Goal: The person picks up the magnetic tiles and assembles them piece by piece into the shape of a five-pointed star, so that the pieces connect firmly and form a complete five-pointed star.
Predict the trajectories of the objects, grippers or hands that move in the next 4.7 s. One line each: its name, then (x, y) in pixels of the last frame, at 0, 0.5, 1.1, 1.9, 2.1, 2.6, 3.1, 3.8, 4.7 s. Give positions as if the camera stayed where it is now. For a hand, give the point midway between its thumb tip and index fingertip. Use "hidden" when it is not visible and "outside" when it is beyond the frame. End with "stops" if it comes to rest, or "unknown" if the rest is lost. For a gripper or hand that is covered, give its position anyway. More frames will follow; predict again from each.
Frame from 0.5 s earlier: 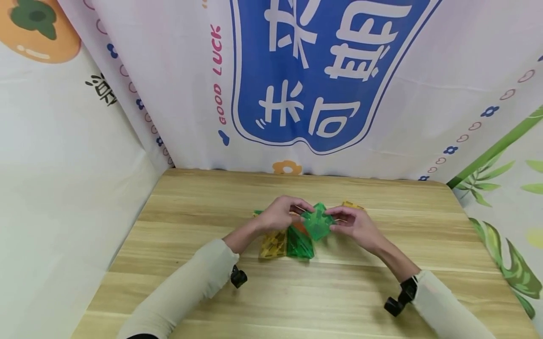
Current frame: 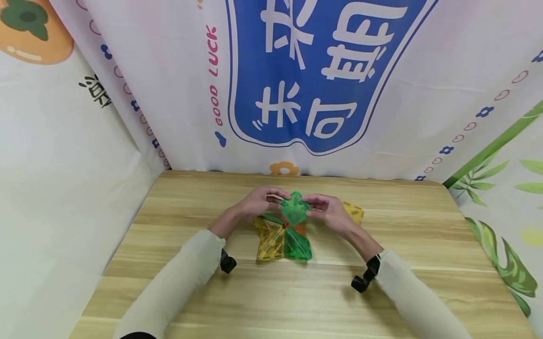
green magnetic tile pair: (294, 209) (287, 207) (284, 211) (284, 213) (281, 218) (277, 223) stops
multicolored magnetic tile star: (284, 235) (284, 235) (284, 235) (286, 236) (290, 239) (293, 237) stops
yellow magnetic tile pair: (353, 214) (353, 214) (353, 214) (353, 214) (353, 214) (353, 214) (349, 213) (341, 209) (332, 208)
left hand: (279, 203) (271, 204) (272, 202) (277, 206) (272, 210) (266, 211) (303, 198) (321, 202) (315, 203)
right hand: (295, 207) (288, 205) (288, 212) (300, 246) (308, 241) (313, 225) (347, 215) (337, 212) (327, 209)

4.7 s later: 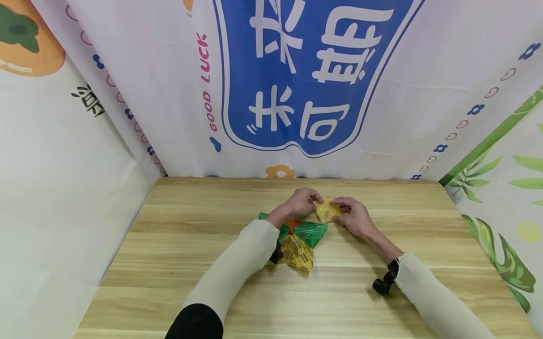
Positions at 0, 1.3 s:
yellow magnetic tile pair: (327, 210) (295, 210)
left hand: (311, 206) (279, 207)
right hand: (324, 210) (296, 208)

